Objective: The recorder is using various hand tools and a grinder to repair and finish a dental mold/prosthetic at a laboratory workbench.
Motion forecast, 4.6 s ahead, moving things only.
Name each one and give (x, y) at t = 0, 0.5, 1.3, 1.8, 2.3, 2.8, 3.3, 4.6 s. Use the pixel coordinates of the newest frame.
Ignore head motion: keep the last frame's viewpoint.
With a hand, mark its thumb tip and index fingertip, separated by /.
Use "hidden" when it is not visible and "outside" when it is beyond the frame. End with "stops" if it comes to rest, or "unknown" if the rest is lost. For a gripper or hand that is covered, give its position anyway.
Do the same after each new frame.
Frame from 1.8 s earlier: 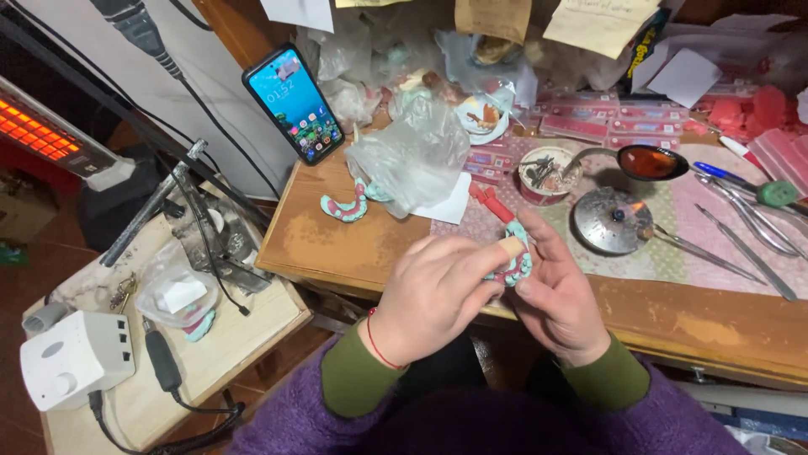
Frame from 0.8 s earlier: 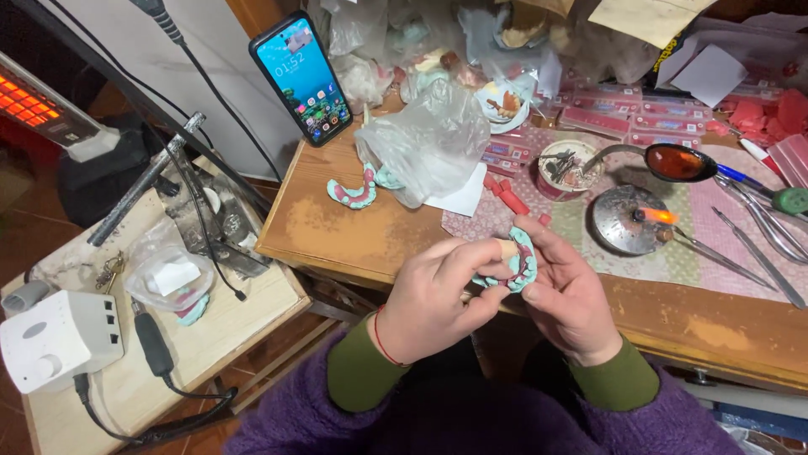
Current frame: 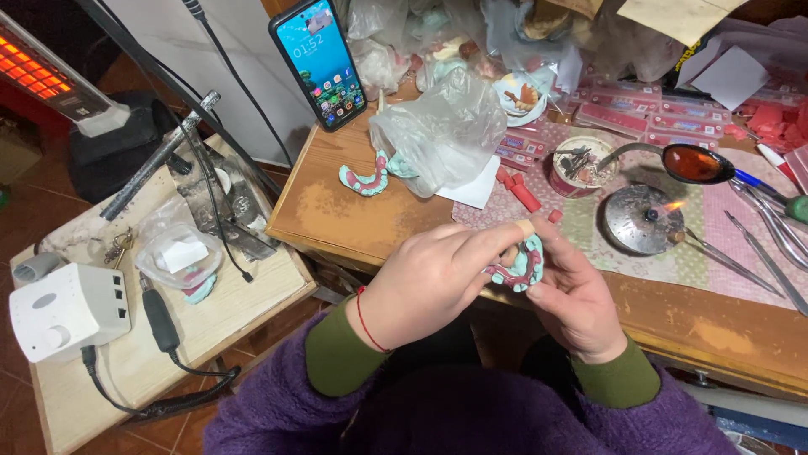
turquoise dental cast with pink wax: (521, 264) (521, 268) (512, 272) (507, 273) (503, 288) (502, 293) (526, 257) (523, 257)
left hand: (487, 271)/(524, 225) (506, 278)/(552, 234) (504, 281)/(541, 233) (494, 290)/(532, 235) (517, 269)/(575, 244) (522, 279)/(577, 262) (508, 286)/(543, 248) (507, 272)/(517, 235)
right hand: (532, 289)/(533, 223) (524, 293)/(531, 230) (519, 298)/(519, 235) (520, 296)/(512, 237) (522, 298)/(503, 247) (520, 299)/(503, 272) (534, 280)/(524, 221) (536, 270)/(516, 219)

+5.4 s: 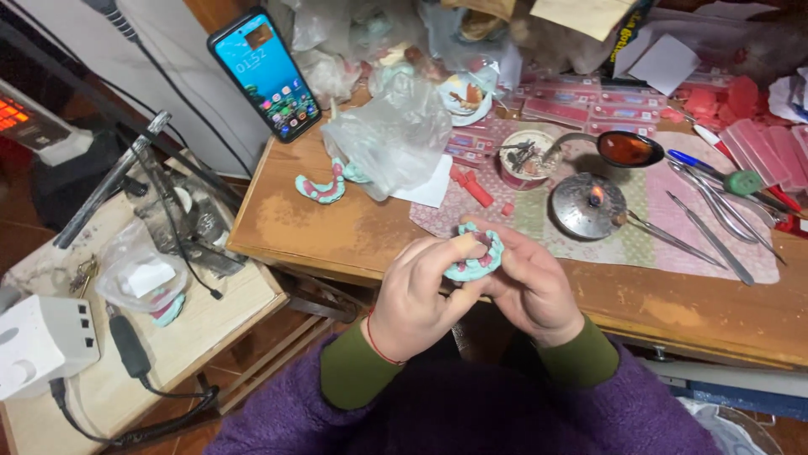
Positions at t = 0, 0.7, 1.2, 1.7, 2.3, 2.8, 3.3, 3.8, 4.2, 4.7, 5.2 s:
flat-handled metal scalpel: (711, 239) (748, 227) (725, 212) (688, 311) (555, 316) (543, 308) (544, 304) (547, 303) (552, 302) stops
left hand: (486, 277)/(469, 243) (491, 269)/(481, 232) (493, 280)/(482, 234) (491, 275)/(480, 237) (491, 266)/(483, 235) (493, 264)/(485, 234) stops
right hand: (509, 250)/(473, 222) (747, 250)/(754, 246) (741, 249)/(739, 242) (662, 327)/(666, 280) (503, 302)/(509, 285) (493, 289)/(496, 283) (492, 285)/(505, 285) stops

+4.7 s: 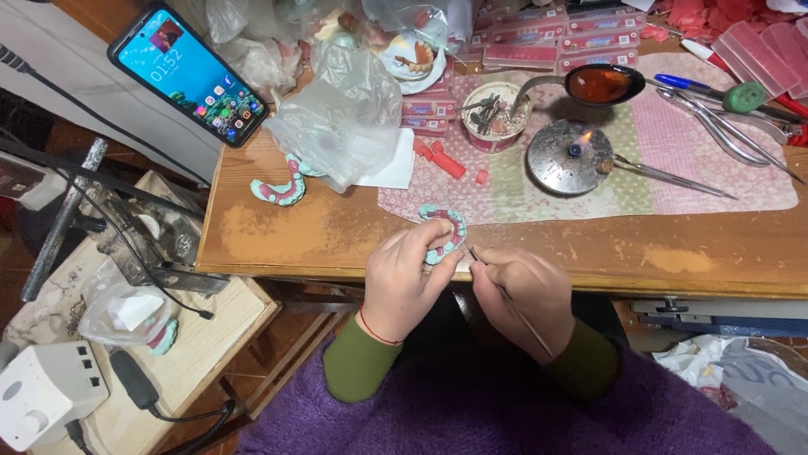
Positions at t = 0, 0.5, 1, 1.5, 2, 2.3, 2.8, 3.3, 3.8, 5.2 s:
turquoise dental cast with pink wax: (446, 234) (446, 236) (447, 237) (410, 227) (378, 233) (393, 238) (424, 238) (423, 239) (449, 257) (452, 251)
flat-handled metal scalpel: (511, 303) (503, 302) (505, 303) (503, 342) (522, 301) outside outside (655, 188) stops
left hand: (460, 251)/(444, 226) (460, 254)/(446, 229) (462, 255)/(448, 229) (416, 255)/(377, 225) (373, 254)/(328, 222) (388, 264)/(343, 228) (432, 262)/(407, 229) (429, 267)/(407, 229) (441, 302)/(421, 261) (427, 281)/(427, 233)
right hand: (471, 271)/(488, 274) (466, 273)/(482, 273) (470, 269)/(492, 276) (475, 308)/(465, 270) (480, 305)/(508, 242) (774, 337)/outside (741, 188)/(732, 165) (637, 190)/(636, 191) (474, 274)/(449, 199) (471, 269)/(454, 198)

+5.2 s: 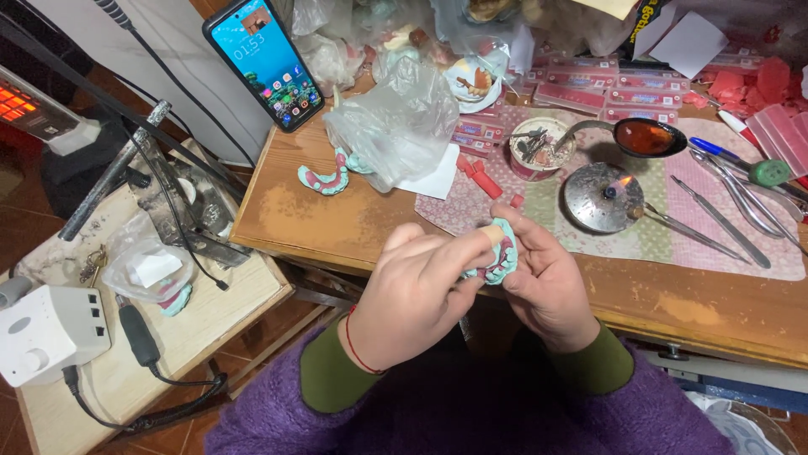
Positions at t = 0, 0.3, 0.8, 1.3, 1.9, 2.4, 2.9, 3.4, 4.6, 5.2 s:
turquoise dental cast with pink wax: (497, 254) (497, 256) (493, 261) (482, 293) (478, 292) (502, 251) (505, 250) (502, 251) (492, 277) (482, 278)
left hand: (473, 276)/(492, 229) (478, 275)/(493, 244) (474, 281)/(496, 241) (497, 275)/(548, 263) (491, 275)/(533, 258) (487, 277)/(507, 252) (489, 275)/(503, 245) (486, 271)/(494, 247) (462, 288)/(492, 244) (450, 290)/(481, 225)
right hand: (509, 276)/(498, 208) (505, 281)/(496, 211) (505, 286)/(496, 217) (507, 297)/(484, 254) (512, 294)/(479, 263) (528, 271)/(500, 215) (527, 266)/(500, 212) (525, 267)/(496, 213) (508, 298)/(503, 236) (500, 297)/(491, 235)

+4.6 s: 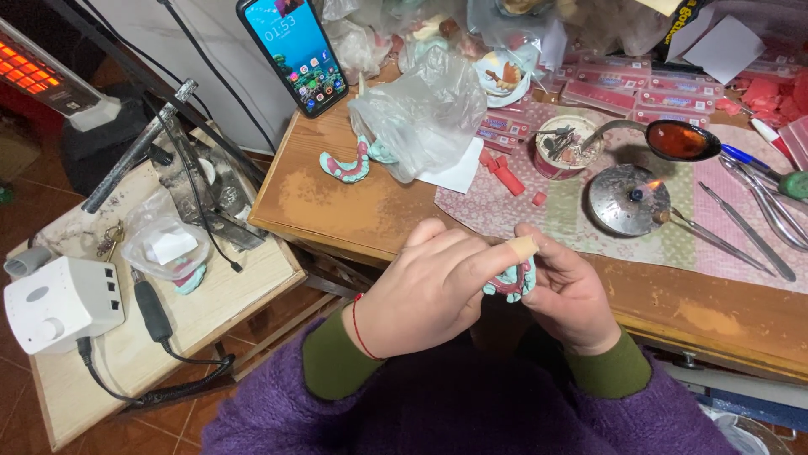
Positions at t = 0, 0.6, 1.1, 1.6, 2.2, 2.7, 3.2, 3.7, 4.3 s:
turquoise dental cast with pink wax: (514, 274) (504, 274) (502, 276) (507, 249) (503, 226) (501, 214) (499, 215) (498, 219) (496, 228)
left hand: (485, 283)/(524, 239) (472, 284)/(512, 219) (466, 291)/(507, 226) (511, 288)/(491, 207) (490, 249)/(493, 183) (496, 256)/(501, 175) (499, 256)/(501, 178) (500, 261)/(503, 184) (494, 271)/(503, 193)
right hand: (527, 297)/(525, 234) (519, 295)/(513, 232) (519, 299)/(512, 236) (514, 280)/(546, 229) (516, 255)/(535, 230) (518, 247)/(527, 225) (515, 248)/(520, 232) (516, 247)/(523, 245) (513, 274)/(511, 251)

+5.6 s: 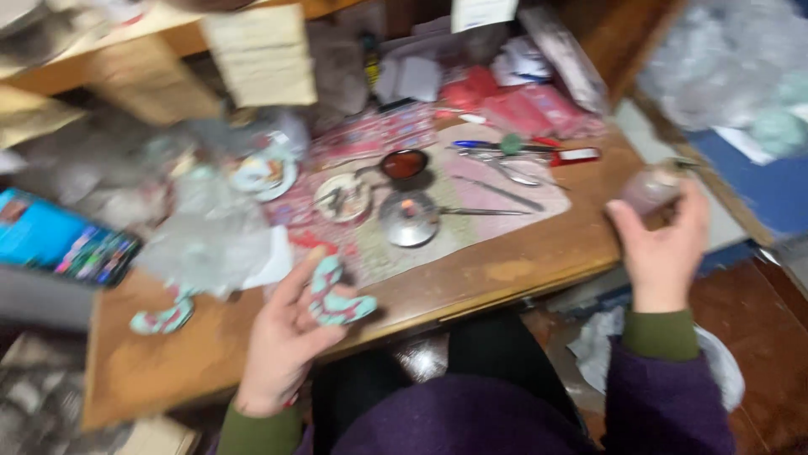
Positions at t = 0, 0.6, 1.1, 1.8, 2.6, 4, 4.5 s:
turquoise dental cast with pink wax: (336, 294) (344, 285) (332, 287) (330, 295) (341, 319) stops
translucent plastic alcohol torch bottle: (651, 190) (503, 234) (453, 240) (451, 243) (395, 311) (400, 306) (407, 306)
left hand: (343, 328)/(323, 250) (350, 319)/(326, 246) (338, 324)/(312, 256) (330, 332)/(316, 262) (326, 345)/(338, 277) (327, 347)/(346, 285) (326, 350)/(340, 284)
right hand: (617, 209)/(677, 185) (502, 252)/(514, 206) (456, 242)/(459, 221) (455, 253)/(457, 222) (398, 343)/(383, 284) (400, 330)/(395, 280) (403, 331)/(401, 277)

